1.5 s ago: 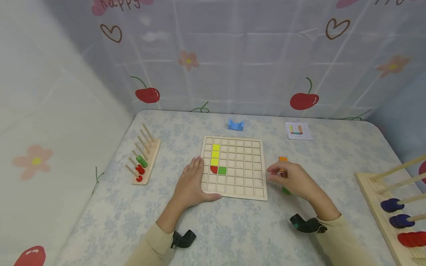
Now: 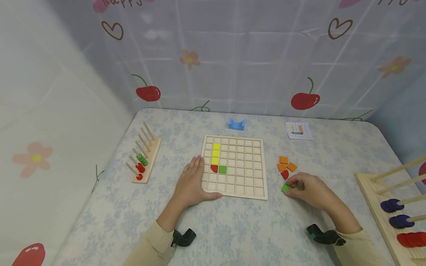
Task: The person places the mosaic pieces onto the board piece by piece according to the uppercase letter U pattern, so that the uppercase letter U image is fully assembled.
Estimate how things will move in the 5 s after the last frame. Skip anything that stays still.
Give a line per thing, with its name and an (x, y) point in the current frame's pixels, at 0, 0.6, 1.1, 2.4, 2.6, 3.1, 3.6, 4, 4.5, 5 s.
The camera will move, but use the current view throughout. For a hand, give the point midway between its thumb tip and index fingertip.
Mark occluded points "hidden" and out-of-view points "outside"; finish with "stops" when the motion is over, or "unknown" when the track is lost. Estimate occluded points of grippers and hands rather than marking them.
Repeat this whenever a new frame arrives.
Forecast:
green square tile: (286, 189) (272, 180) (245, 172) (230, 170) stops
right hand: (287, 190) (274, 181) (246, 171) (232, 170) (233, 171) (255, 170) (283, 173) (286, 175) (285, 177) (284, 178)

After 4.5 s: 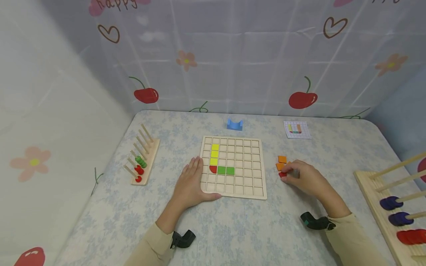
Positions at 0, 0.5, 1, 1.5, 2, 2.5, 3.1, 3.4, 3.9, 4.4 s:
red quarter-circle tile: (283, 174) (283, 176) (280, 174) (256, 167) (241, 167) (240, 168) stops
right hand: (283, 176) (283, 178) (278, 176) (254, 169) (239, 169) (238, 171) (237, 173) (238, 172) (260, 163) (280, 163)

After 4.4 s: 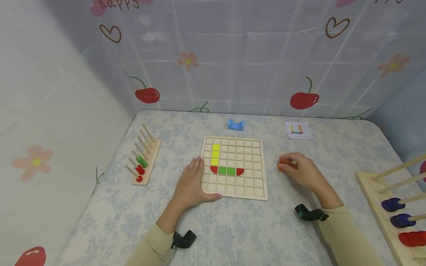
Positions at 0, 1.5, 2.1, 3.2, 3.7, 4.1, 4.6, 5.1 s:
orange square tile: (281, 167) (262, 163) (242, 161) (240, 163) stops
right hand: (281, 163) (260, 163) (242, 162) (239, 163) (244, 163) (265, 158) (281, 158) (283, 158)

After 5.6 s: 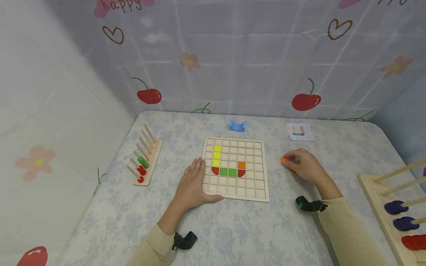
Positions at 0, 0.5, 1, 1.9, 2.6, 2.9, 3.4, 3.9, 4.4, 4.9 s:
orange square tile: (284, 160) (279, 156) (251, 155) (243, 157) stops
right hand: (285, 161) (279, 158) (251, 155) (242, 156) (241, 158) (242, 158) (265, 157) (292, 163) (294, 166) (294, 168)

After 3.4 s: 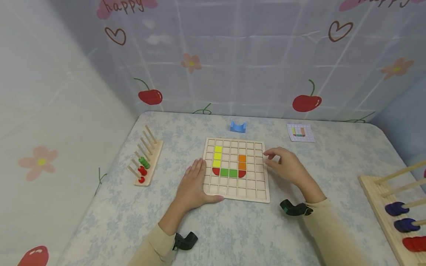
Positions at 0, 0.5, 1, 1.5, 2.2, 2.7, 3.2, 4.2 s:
orange square tile: (294, 169) (294, 169) (293, 169) (293, 170) (286, 162) (262, 155) (246, 151) hidden
right hand: (266, 158) (292, 164) (295, 167) (294, 169) (286, 162) (262, 154) (246, 150) unknown

